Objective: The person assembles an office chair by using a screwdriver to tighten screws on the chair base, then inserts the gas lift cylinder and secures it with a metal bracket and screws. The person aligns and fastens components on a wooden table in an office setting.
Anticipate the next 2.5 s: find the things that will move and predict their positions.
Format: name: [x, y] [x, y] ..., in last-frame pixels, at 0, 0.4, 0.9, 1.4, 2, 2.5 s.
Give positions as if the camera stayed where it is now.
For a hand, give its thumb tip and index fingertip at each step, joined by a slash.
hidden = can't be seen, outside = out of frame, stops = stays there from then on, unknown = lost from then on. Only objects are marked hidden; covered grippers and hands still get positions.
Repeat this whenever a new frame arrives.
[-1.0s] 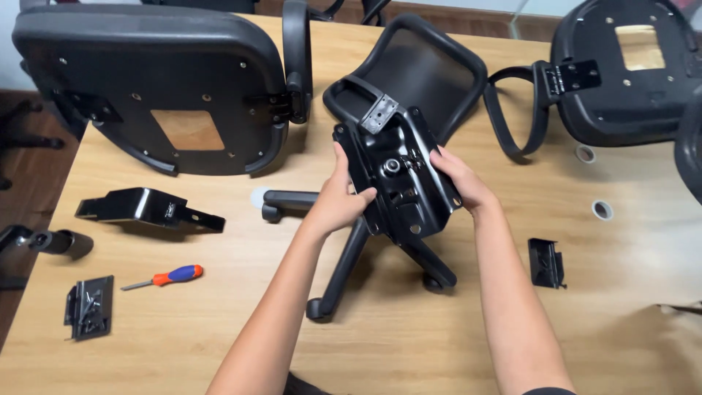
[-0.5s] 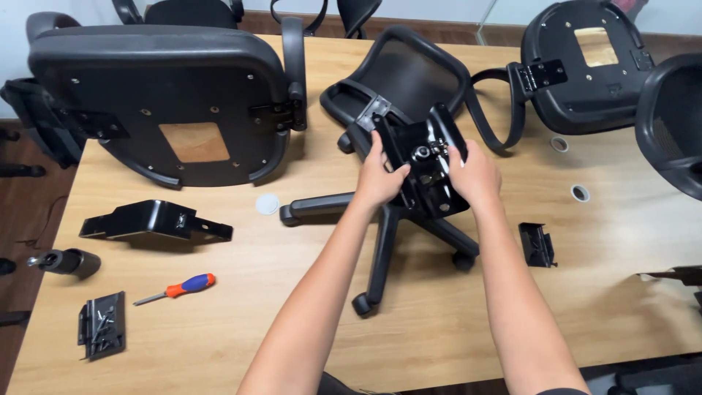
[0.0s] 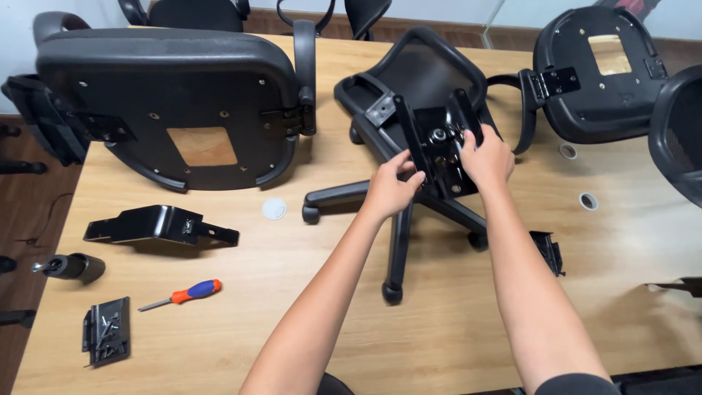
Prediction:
black five-leg chair base with mounted seat mechanism: [430, 178] [417, 162] [410, 161] stops
bent black metal backrest bracket: [160, 225] [160, 225] [160, 225] [171, 206] [157, 207] [123, 214]
left hand: [422, 175]/[407, 148] [396, 170]/[385, 148] [202, 200]/[199, 195] [96, 233]/[98, 230] [74, 232]/[78, 227] [92, 236]/[103, 225]
right hand: [467, 133]/[475, 130] [453, 118]/[468, 117] [312, 122]/[312, 104] [181, 205]/[199, 165] [159, 214]/[171, 211] [124, 230]/[127, 223]

